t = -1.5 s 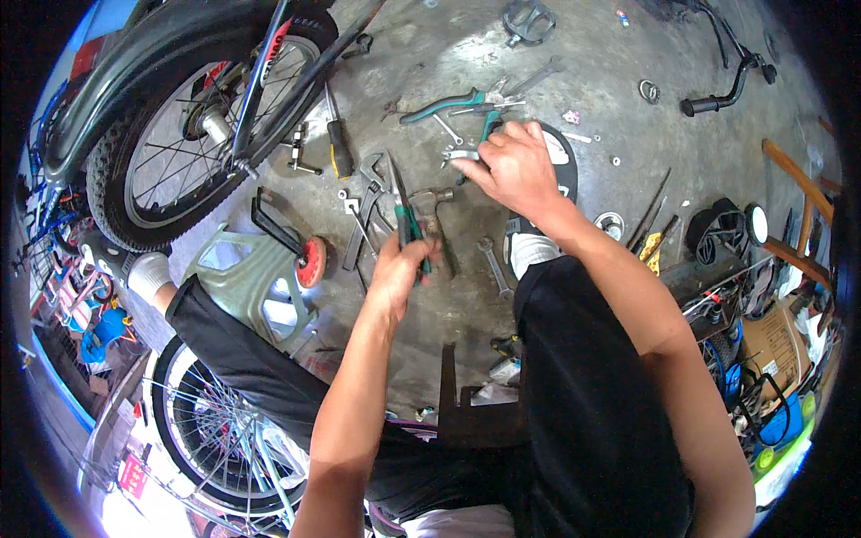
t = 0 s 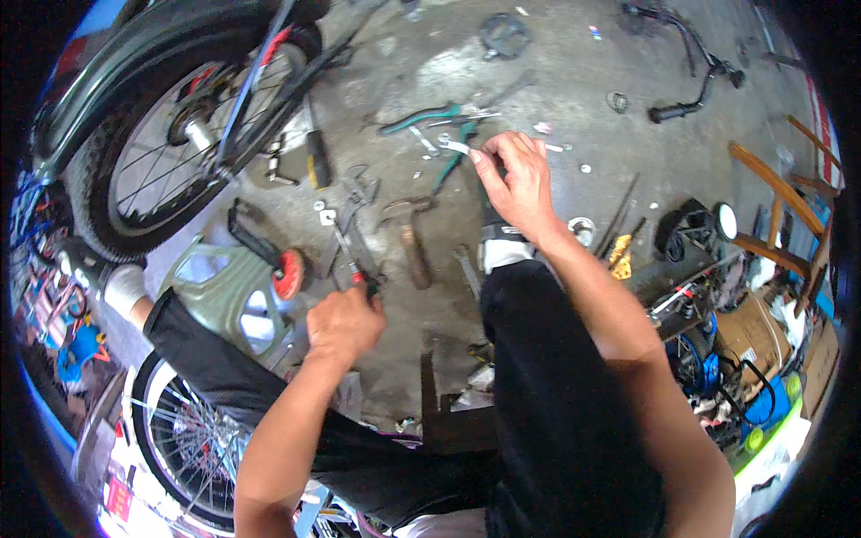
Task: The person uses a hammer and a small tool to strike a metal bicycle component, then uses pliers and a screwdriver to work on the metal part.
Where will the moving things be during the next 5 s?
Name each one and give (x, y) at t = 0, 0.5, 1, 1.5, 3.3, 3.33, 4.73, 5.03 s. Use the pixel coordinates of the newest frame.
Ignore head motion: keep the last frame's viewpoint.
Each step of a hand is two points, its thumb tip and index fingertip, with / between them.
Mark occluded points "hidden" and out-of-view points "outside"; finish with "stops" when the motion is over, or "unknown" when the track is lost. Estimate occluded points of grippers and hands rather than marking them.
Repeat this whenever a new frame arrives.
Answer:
green and black long-nose pliers: (367, 285) (370, 292) (373, 301) (371, 301) (372, 301) (372, 301) (354, 302) (354, 296)
small flat silver metal piece: (456, 147) (605, 171) (598, 167) (598, 167) (598, 167) (598, 167) hidden (581, 172)
round metal cap-shaped part: (580, 231) (580, 231) (580, 234) (602, 208) (620, 173) (619, 173) (573, 255) (573, 255)
left hand: (375, 300)/(356, 297) (372, 303)/(359, 295) (376, 316)/(360, 304) (374, 312)/(359, 303) (376, 316)/(358, 299) (376, 316)/(358, 299) (358, 313)/(347, 293) (358, 306)/(348, 289)
right hand: (474, 157)/(488, 157) (615, 186)/(610, 192) (578, 248)/(601, 235) (593, 223)/(617, 214) (607, 188)/(623, 151) (605, 189)/(622, 151) (578, 173)/(599, 148) (575, 183)/(581, 163)

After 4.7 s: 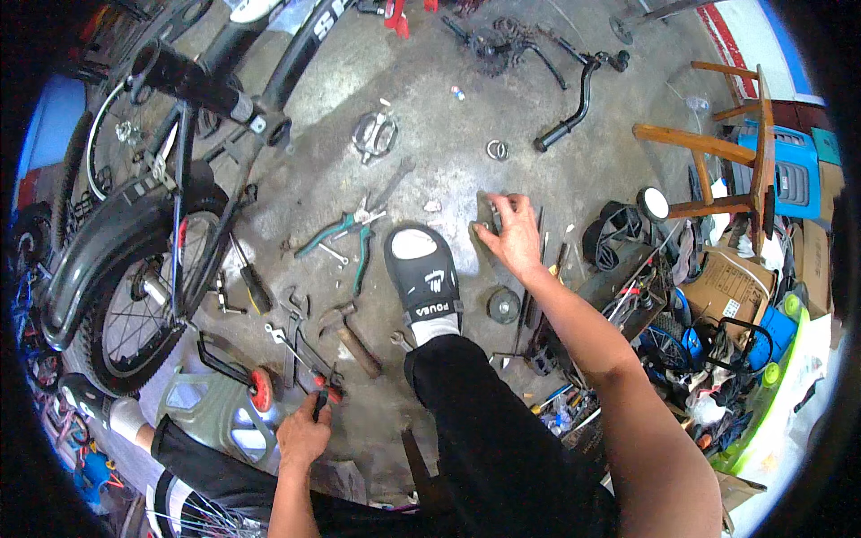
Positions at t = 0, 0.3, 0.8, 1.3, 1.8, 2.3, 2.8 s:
green and black long-nose pliers: (320, 402) (319, 398) (319, 392) (328, 388) stops
long silver bolt: (334, 253) (334, 253) (334, 253) (334, 253) (334, 251) (387, 213) (475, 204)
left hand: (325, 411)/(313, 396) (324, 406)/(313, 392) (322, 401)/(314, 388) (331, 398)/(318, 389) stops
right hand: (482, 231)/(494, 200) (482, 241)/(481, 221) (486, 240)/(483, 227) (463, 167)/(454, 137) (352, 262)/(360, 254) (399, 232)/(412, 221) (482, 222)/(492, 215)

